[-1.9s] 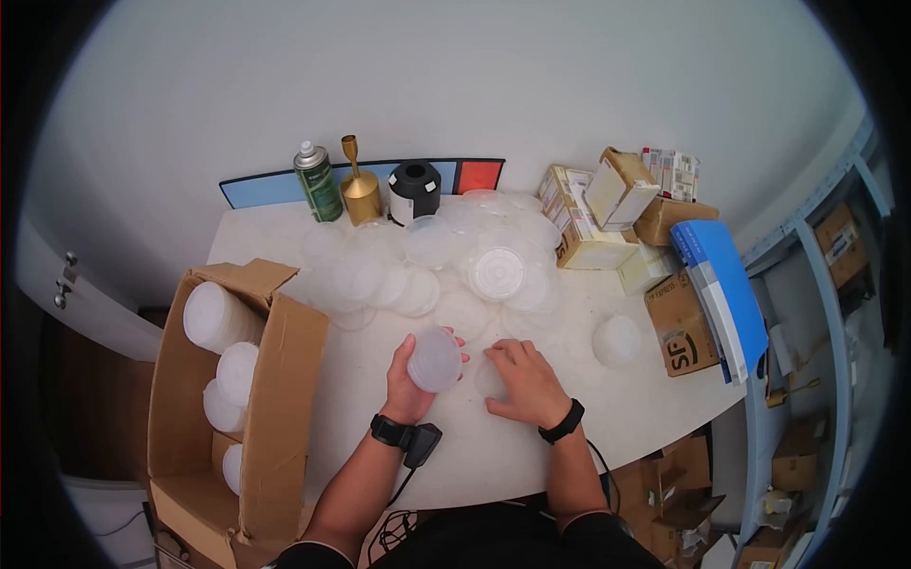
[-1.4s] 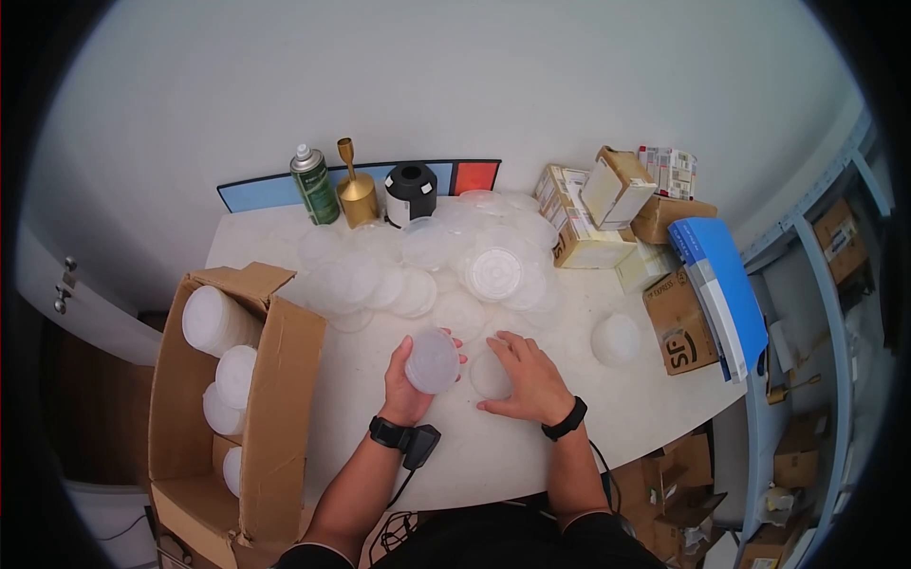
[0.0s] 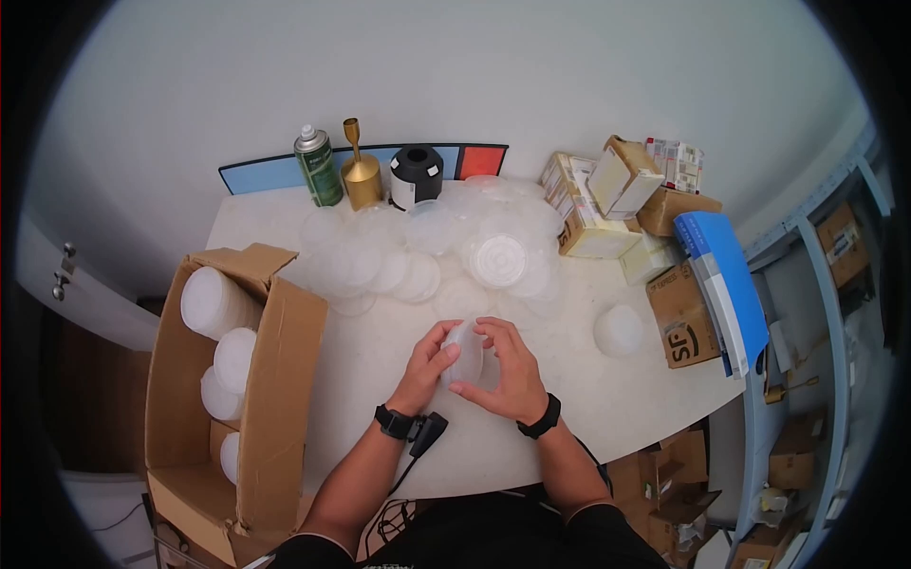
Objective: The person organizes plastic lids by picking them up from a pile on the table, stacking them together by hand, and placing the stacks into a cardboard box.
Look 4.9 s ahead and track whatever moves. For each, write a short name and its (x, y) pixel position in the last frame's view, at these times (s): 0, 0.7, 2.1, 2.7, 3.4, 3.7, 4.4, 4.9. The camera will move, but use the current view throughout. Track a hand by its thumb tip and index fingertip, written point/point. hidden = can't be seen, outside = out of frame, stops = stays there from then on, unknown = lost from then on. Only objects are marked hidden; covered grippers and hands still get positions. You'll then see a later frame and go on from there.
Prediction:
left hand: (455, 344)/(468, 327) (434, 343)/(468, 325) (443, 346)/(473, 323) (432, 340)/(469, 316) (441, 337)/(454, 322) (443, 337)/(452, 326) (442, 335)/(448, 335) (443, 334)/(448, 336)

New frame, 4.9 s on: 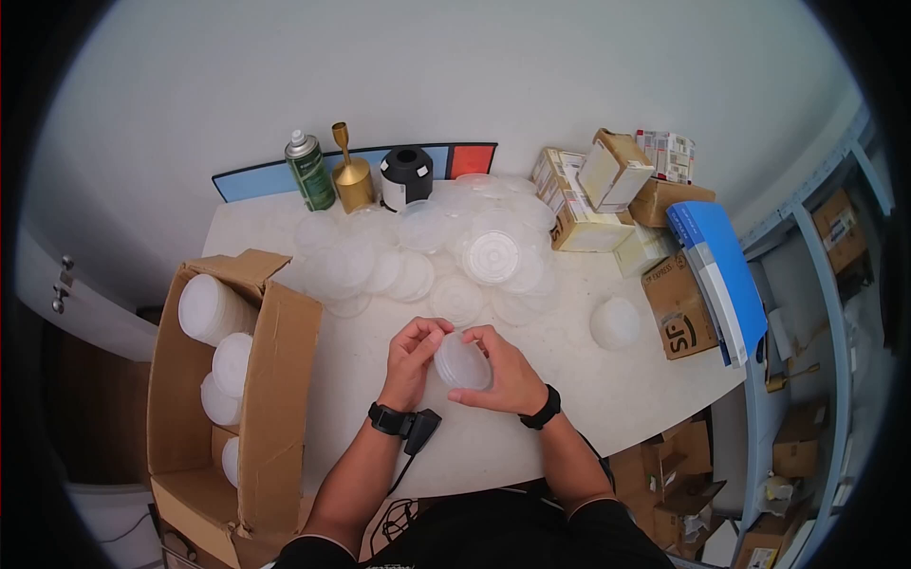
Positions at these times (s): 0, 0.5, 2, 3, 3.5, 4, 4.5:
short stack of translucent lids: (463, 363) (474, 356) (628, 317) hidden hidden hidden hidden
tall stack of white translucent lids: (616, 323) (616, 323) (616, 323) (602, 335) (539, 357) (269, 437) (191, 447)
left hand: (436, 332)/(441, 334) (419, 326)/(439, 325) (423, 326)/(438, 324) (426, 329)/(439, 327) (489, 364)/(477, 333) (262, 457)/(225, 412) (182, 442)/(182, 434)
right hand: (453, 396)/(469, 341) (461, 390)/(482, 333) (611, 331)/(643, 309) (596, 347)/(621, 308) (542, 371)/(544, 313) (525, 353)/(512, 309) (590, 310)/(580, 294)

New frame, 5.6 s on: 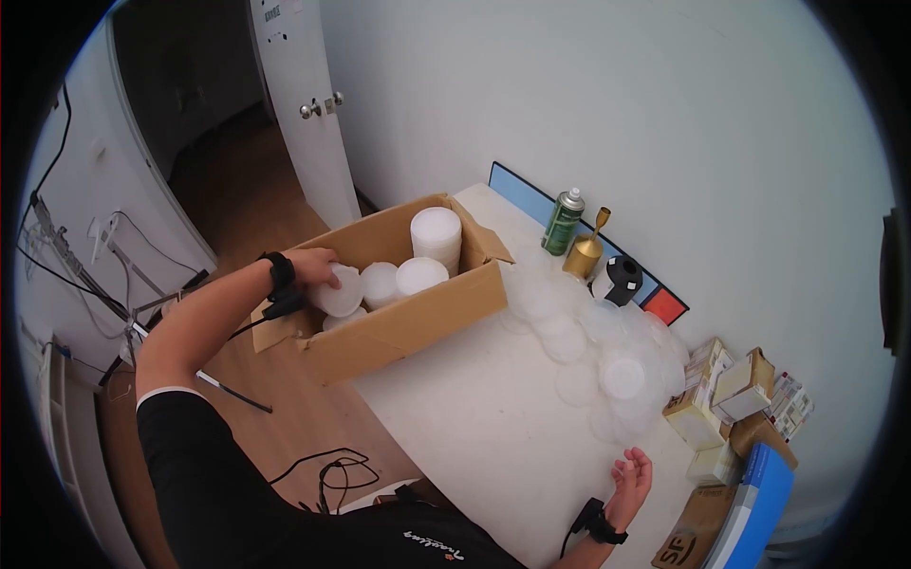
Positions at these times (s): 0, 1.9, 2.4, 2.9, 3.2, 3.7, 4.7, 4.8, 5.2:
small stack of translucent lids: (622, 376) (622, 376) (622, 376) (622, 376) (632, 382) (660, 480) stops

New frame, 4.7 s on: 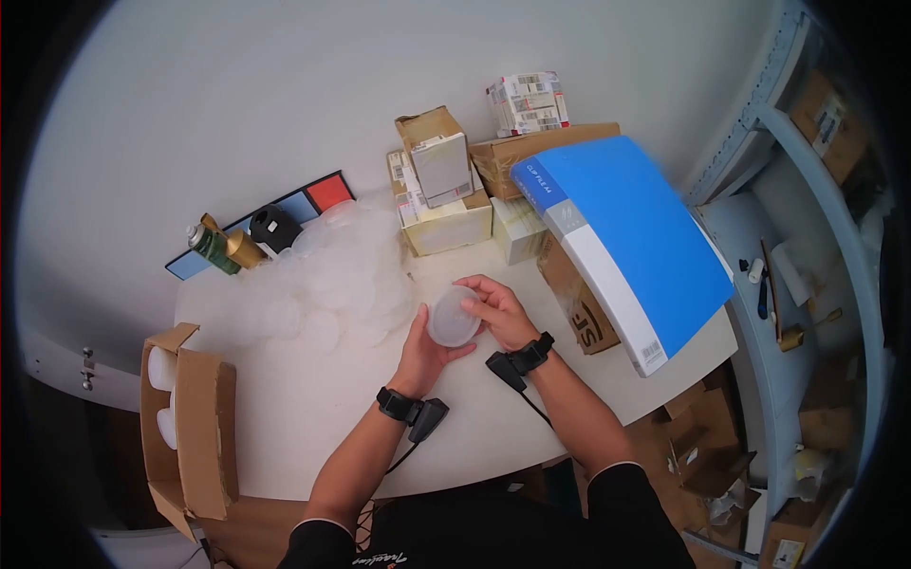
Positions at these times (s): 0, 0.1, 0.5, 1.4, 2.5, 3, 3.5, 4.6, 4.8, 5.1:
small stack of translucent lids: (453, 317) (455, 315) (447, 311) (446, 316) (446, 322) (445, 321) (456, 320) (520, 314) stops
left hand: (422, 304)/(458, 301) (426, 300)/(467, 298) (417, 299)/(455, 289) (423, 302)/(455, 293) (415, 301)/(453, 294) (413, 300)/(454, 294) (413, 302)/(459, 299) (309, 338)/(329, 338) stops
right hand: (464, 303)/(454, 285) (463, 303)/(454, 287) (439, 338)/(458, 271) (437, 345)/(448, 276) (436, 350)/(438, 279) (437, 349)/(441, 280) (453, 348)/(462, 284) (372, 303)/(395, 289) (358, 285)/(379, 270) (346, 280)/(362, 252)

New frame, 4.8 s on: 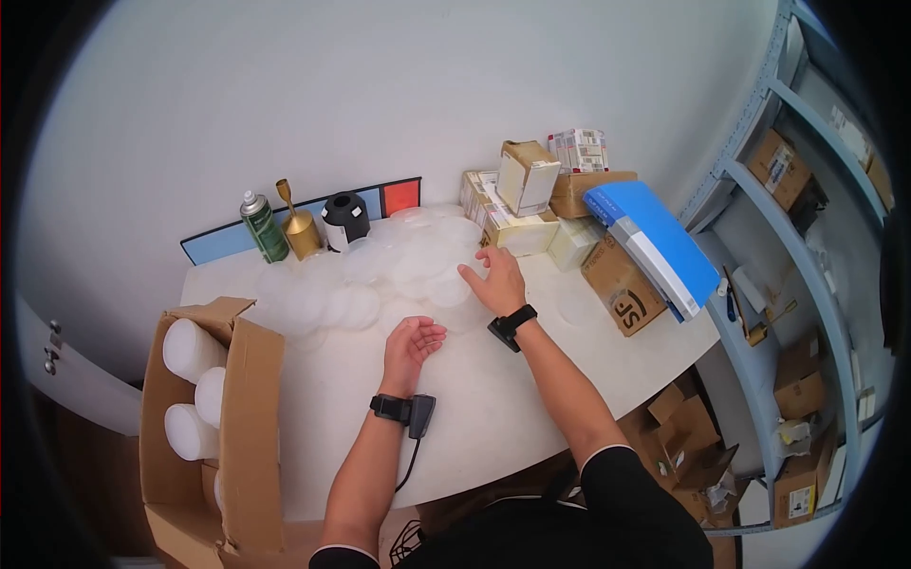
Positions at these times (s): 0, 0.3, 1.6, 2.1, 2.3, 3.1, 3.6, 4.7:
thin stack of clear lids: (448, 289) (448, 289) (448, 289) (448, 289) (445, 294) (481, 327) (490, 321) (505, 314)
loose heap of translucent lids: (313, 299) (313, 299) (313, 299) (313, 299) (313, 299) (313, 299) (310, 295) (387, 332)
left hand: (411, 319)/(430, 321) (413, 319)/(431, 321) (417, 322)/(429, 323) (417, 327)/(428, 326) (416, 325)/(429, 326) (338, 260)/(320, 260) (288, 265)/(257, 277) (359, 313)/(329, 304)
right hand: (463, 271)/(481, 260) (461, 262)/(475, 240) (479, 304)/(482, 273) (479, 314)/(479, 280) (468, 317)/(467, 287) (512, 319)/(505, 319) (523, 308)/(519, 310) (537, 307)/(533, 308)

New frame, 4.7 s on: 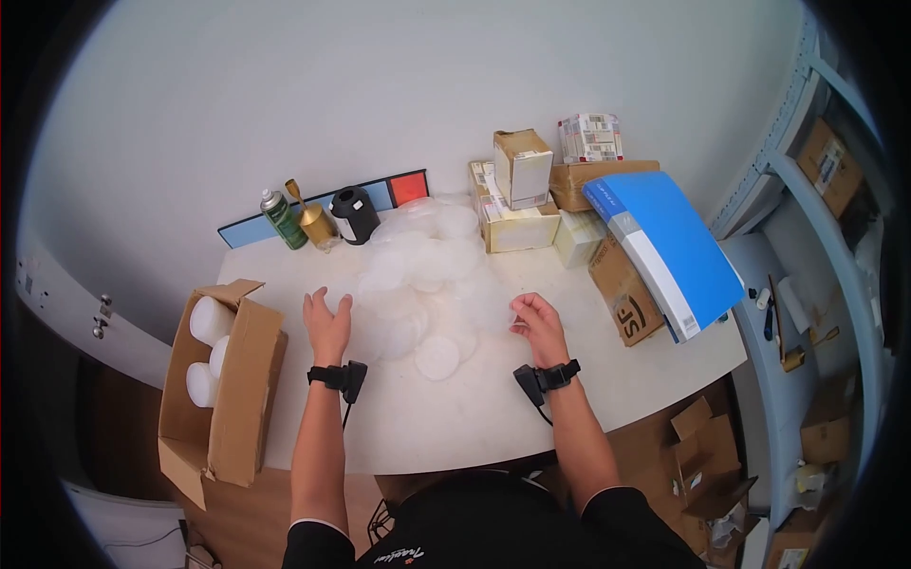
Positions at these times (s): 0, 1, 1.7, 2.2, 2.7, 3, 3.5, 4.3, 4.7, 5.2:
thin stack of clear lids: (491, 309) (440, 357) (411, 388) (397, 389) (404, 389) (436, 390) (450, 386) (427, 384) stops
round translucent plastic lid: (437, 357) (437, 357) (437, 357) (433, 355) (459, 354) (451, 367) (456, 375) (430, 379) stops
left hand: (347, 298)/(326, 289) (397, 360)/(439, 357) (399, 383)/(420, 354) (368, 374)/(407, 354) (375, 371)/(416, 357) (416, 375)/(440, 358) (443, 399)/(453, 366) (399, 396)/(416, 351) (395, 398)/(424, 352) (404, 393)/(428, 353)
right hand: (514, 306)/(512, 306) (464, 352)/(464, 347) (474, 340)/(480, 341) (433, 371)/(439, 332) (457, 380)/(463, 325) (448, 390)/(456, 337) (450, 376)/(455, 337) (451, 380)/(448, 378) (448, 384)/(444, 381) (445, 385)/(443, 381)

